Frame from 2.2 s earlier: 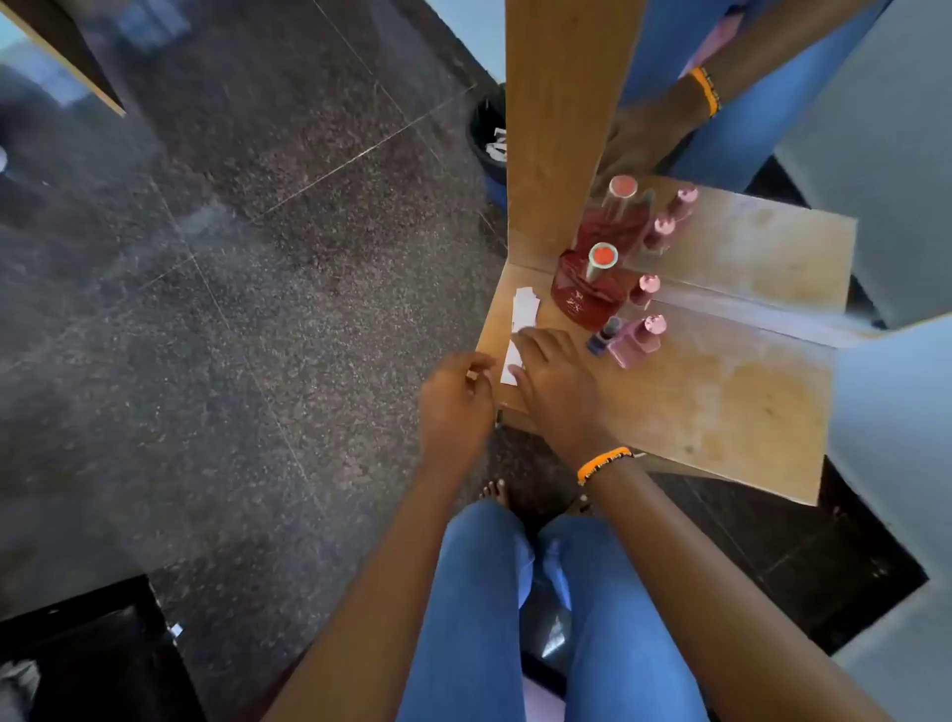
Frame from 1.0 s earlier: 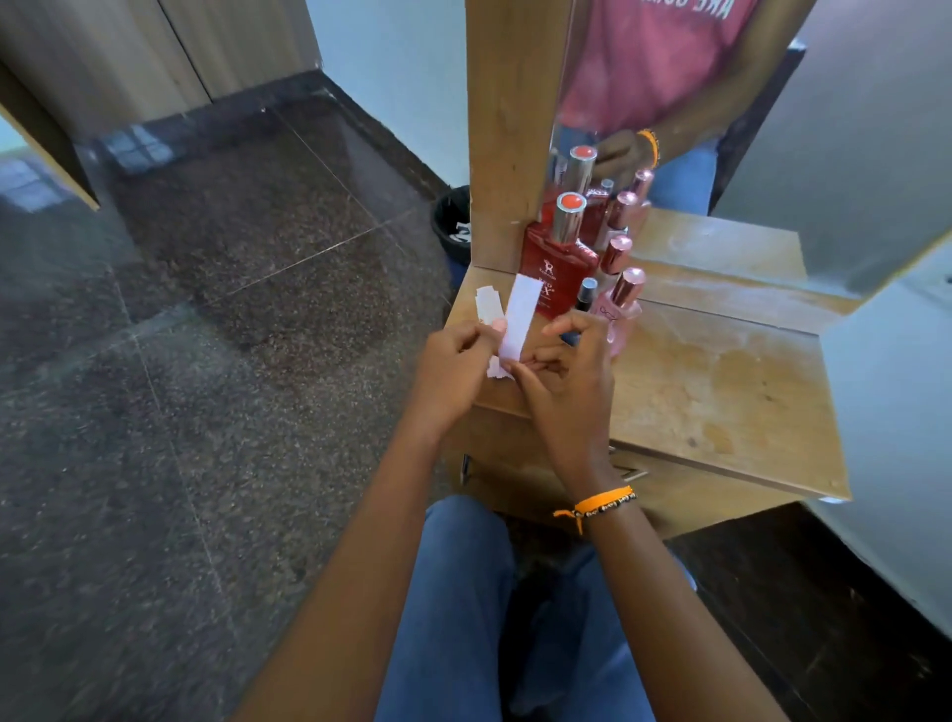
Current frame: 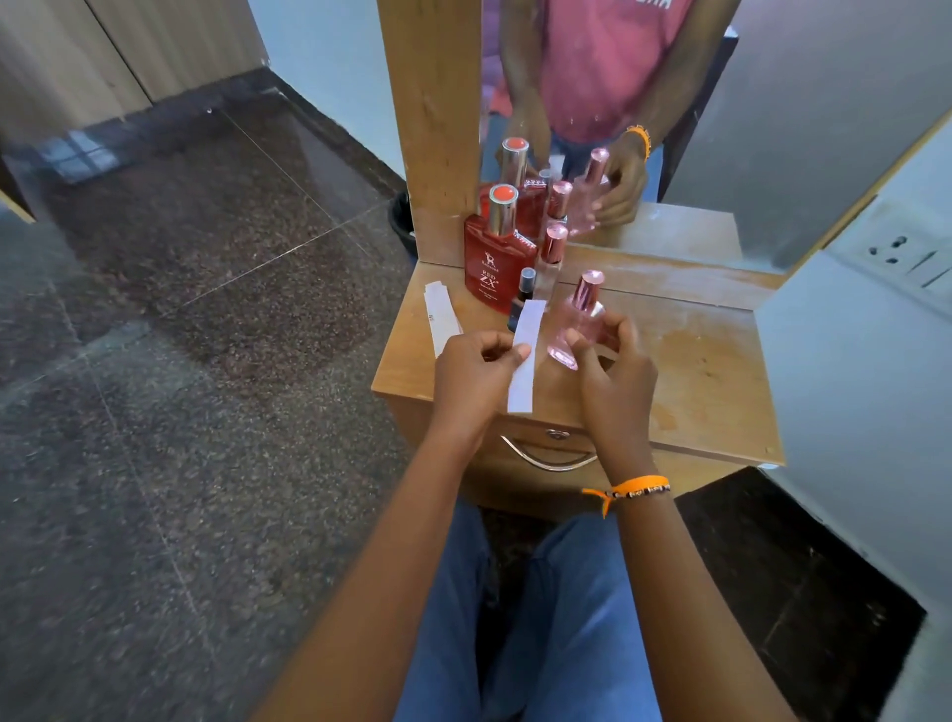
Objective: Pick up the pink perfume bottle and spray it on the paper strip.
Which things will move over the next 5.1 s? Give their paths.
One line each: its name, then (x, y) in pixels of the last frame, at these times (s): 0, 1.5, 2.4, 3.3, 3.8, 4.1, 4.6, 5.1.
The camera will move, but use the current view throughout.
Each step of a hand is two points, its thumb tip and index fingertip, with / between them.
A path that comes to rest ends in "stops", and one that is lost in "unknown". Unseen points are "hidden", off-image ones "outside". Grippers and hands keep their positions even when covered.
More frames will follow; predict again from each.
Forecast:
pink perfume bottle: (574, 332) (576, 370) (621, 398) (611, 375) (613, 375) (630, 379) (645, 378) (637, 381)
metallic pink bottle cap: (589, 289) (665, 338) hidden hidden hidden hidden hidden hidden
white paper strip: (525, 357) (558, 356) (565, 391) (557, 397) (561, 401) (568, 395) (589, 367) (593, 371)
left hand: (528, 342)/(531, 345) (572, 377)/(571, 362) (569, 365)/(574, 327) (565, 353)/(555, 326) (569, 359)/(556, 334) (569, 355)/(573, 351) (575, 367)/(578, 343) (589, 354)/(578, 329)
right hand: (570, 334)/(580, 322) (630, 323)/(633, 322) (623, 363)/(620, 310) (592, 385)/(588, 325) (594, 380)/(597, 322) (608, 385)/(613, 323) (617, 386)/(630, 323) (605, 383)/(626, 324)

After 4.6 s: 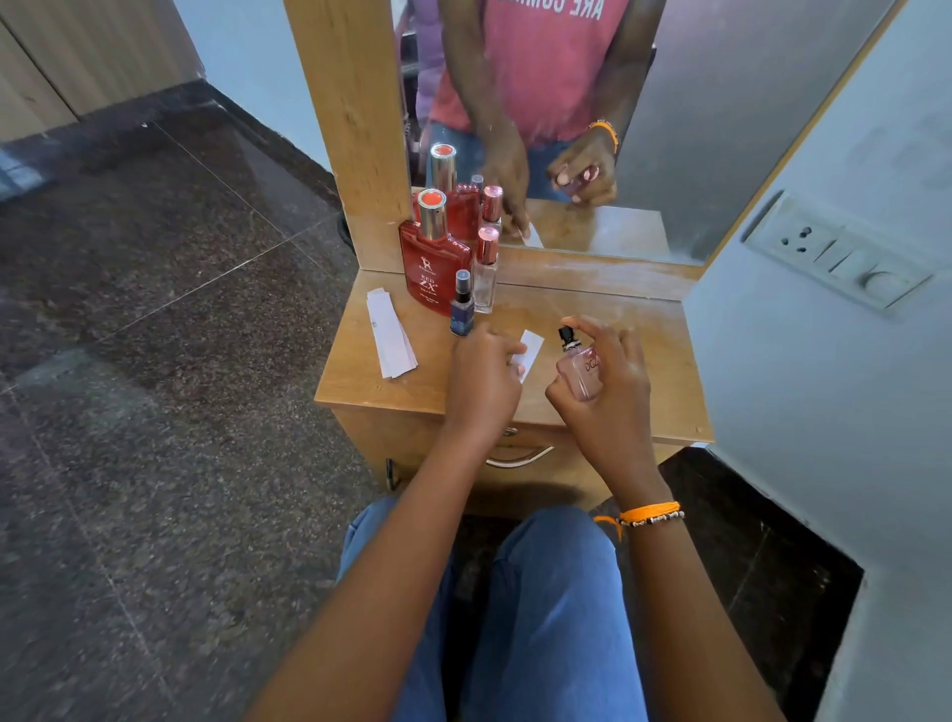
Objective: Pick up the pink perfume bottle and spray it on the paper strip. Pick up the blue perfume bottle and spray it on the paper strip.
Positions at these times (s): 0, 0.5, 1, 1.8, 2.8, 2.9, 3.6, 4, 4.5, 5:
pink perfume bottle: (580, 369) (573, 372) (564, 375) (549, 388) (546, 385) (552, 389) (552, 313) (531, 305) stops
metallic pink bottle cap: hidden hidden hidden (572, 332) (573, 338) (579, 340) (570, 273) (541, 269) stops
left hand: (518, 363)/(521, 340) (530, 350)/(519, 327) (560, 373)/(561, 337) (547, 385)/(548, 351) (548, 382)/(548, 341) (553, 383)/(555, 346) (529, 399)/(538, 380) (521, 391)/(532, 371) (451, 382)/(469, 365) (386, 350)/(358, 324)
right hand: (557, 379)/(563, 318) (545, 377)/(560, 318) (575, 326)/(566, 299) (559, 336)/(553, 299) (556, 341)/(560, 316) (548, 343)/(567, 321) (558, 311)/(560, 286) (535, 306)/(541, 276) (550, 337)/(552, 323) (392, 334)/(385, 297)

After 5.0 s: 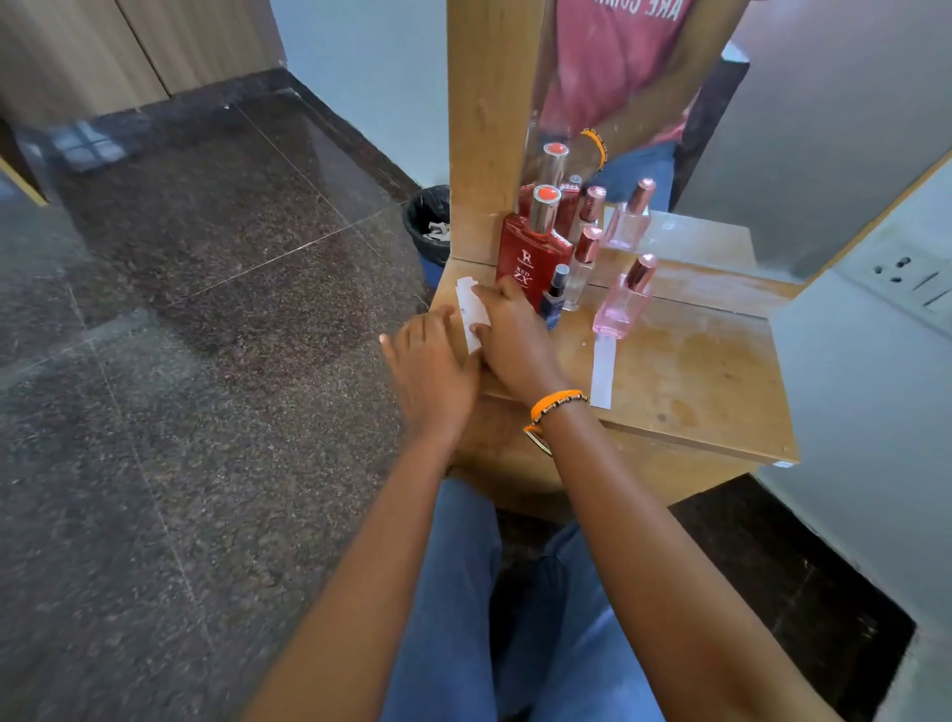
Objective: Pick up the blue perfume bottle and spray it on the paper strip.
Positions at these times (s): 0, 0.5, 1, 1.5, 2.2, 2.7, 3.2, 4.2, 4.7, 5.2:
small blue perfume bottle: (552, 305) (552, 305) (552, 305) (552, 305) (572, 338) (605, 358) (607, 360) (650, 385) (645, 393) (639, 388)
small clear bottle cap: (561, 274) (561, 274) (561, 274) (561, 274) (603, 300) (632, 316) (631, 326) hidden hidden (667, 327)
white paper strip: hidden (471, 315) (475, 310) (512, 358) (531, 366) (569, 371) (572, 374) (593, 372) (590, 363) (604, 374)
left hand: (476, 336)/(451, 309) (477, 342)/(448, 306) (477, 339)/(448, 302) (512, 332)/(501, 313) (535, 337)/(545, 322) (610, 374)/(606, 347) (603, 377)/(610, 353) (604, 377)/(607, 359) (583, 342)/(598, 325) (651, 392)/(633, 351)
right hand: (481, 322)/(476, 286) (484, 322)/(473, 312) (478, 322)/(481, 298) (518, 339)/(542, 330) (568, 339)/(579, 330) (620, 327)/(634, 323) (637, 317)/(619, 308) (674, 321)/(643, 306) (671, 318)/(632, 337) (671, 318)/(629, 316)

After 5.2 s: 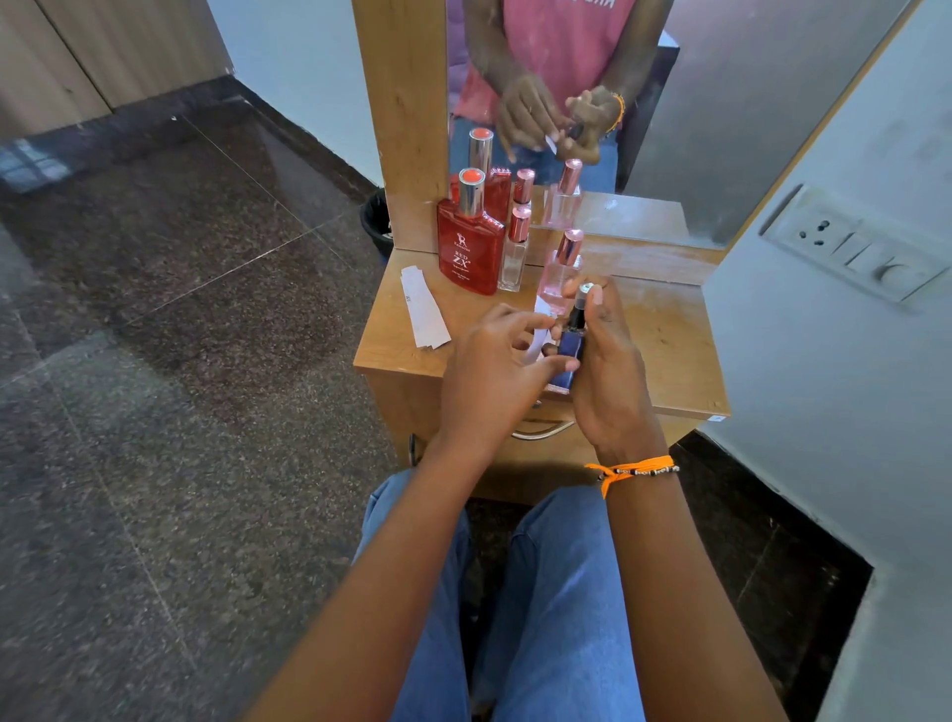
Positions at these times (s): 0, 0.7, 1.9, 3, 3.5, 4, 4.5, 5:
small blue perfume bottle: (567, 353) (545, 337) (599, 344) (609, 340) (598, 345) (591, 344) (593, 347) (654, 353)
white paper strip: (535, 344) (526, 319) (540, 359) (540, 370) (537, 368) (538, 370) (541, 372) (565, 361)
left hand: (578, 356)/(560, 319) (548, 337)/(541, 312) (547, 325)/(542, 297) (555, 341)/(549, 326) (552, 340)/(547, 325) (553, 342)/(547, 324) (557, 345)/(551, 325) (576, 337)/(578, 333)
right hand: (589, 284)/(551, 285) (604, 281)/(575, 287) (569, 327)/(576, 319) (581, 327)/(573, 317) (572, 342)/(571, 295) (575, 349)/(559, 307) (580, 349)/(561, 309) (638, 353)/(640, 316)

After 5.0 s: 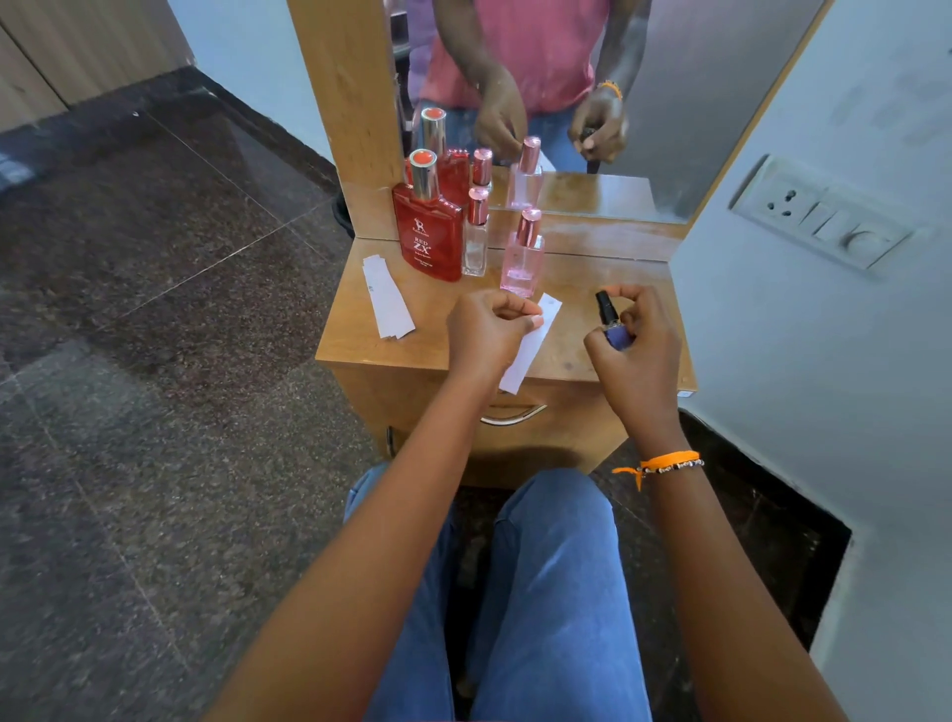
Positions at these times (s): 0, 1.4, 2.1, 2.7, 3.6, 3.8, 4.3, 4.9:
small blue perfume bottle: (616, 332) (611, 337) (584, 344) (553, 339) stops
small clear bottle cap: hidden hidden (609, 317) (590, 290) (597, 275) (612, 265) (592, 272) (571, 291)
white paper strip: (530, 344) (552, 327) (550, 313) stops
left hand: (539, 319)/(540, 316) (555, 317)/(555, 285) (591, 347)/(583, 335) (557, 348)/(549, 329) stops
right hand: (601, 333)/(602, 295) (589, 335)/(601, 296) (620, 297)/(607, 307) (596, 298)/(572, 279) (595, 275)/(583, 261) (598, 264)/(580, 249) (584, 264)/(587, 261) (567, 295)/(576, 284)

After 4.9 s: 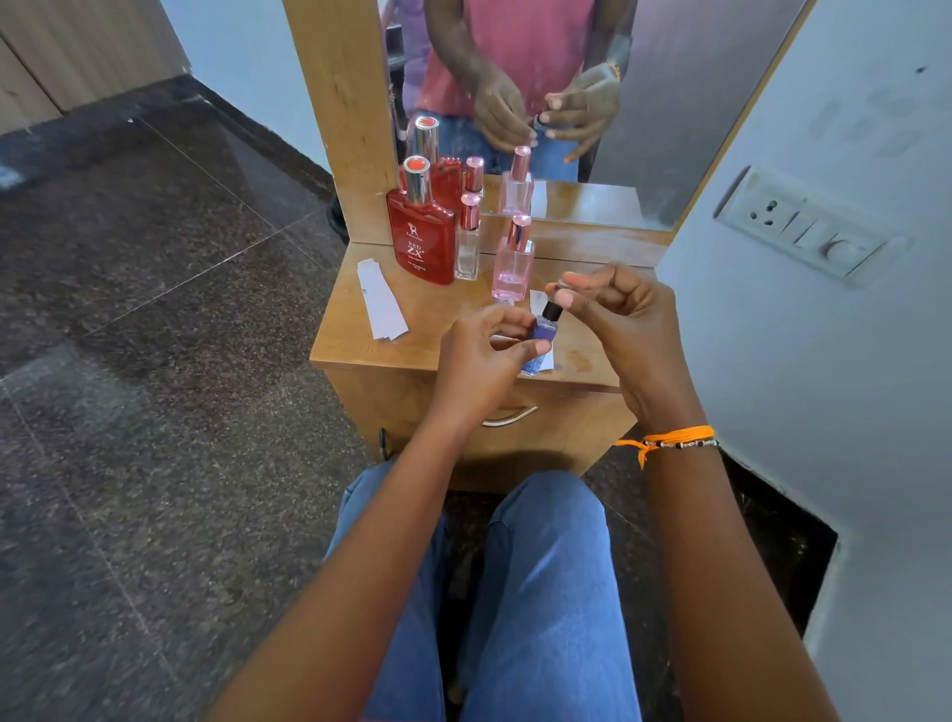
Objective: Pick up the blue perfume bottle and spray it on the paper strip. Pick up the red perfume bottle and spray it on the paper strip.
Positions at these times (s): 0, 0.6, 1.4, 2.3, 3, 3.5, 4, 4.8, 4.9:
small blue perfume bottle: (541, 336) (544, 320) (545, 276) stops
small clear bottle cap: (559, 292) (558, 275) (557, 241) stops
left hand: (545, 341)/(539, 324) (550, 327)/(544, 308) (526, 355)/(541, 341) (488, 348)/(507, 342) (383, 350)/(390, 315) (380, 356)/(389, 320) (382, 353)/(392, 317) (367, 341)/(383, 318) (370, 341)/(382, 317)
right hand: (556, 297)/(565, 286) (538, 330)/(557, 256) (555, 287)/(574, 217) (568, 297)/(590, 268) (390, 295)/(372, 265) (386, 298)/(369, 274) (381, 283)/(384, 279) stops

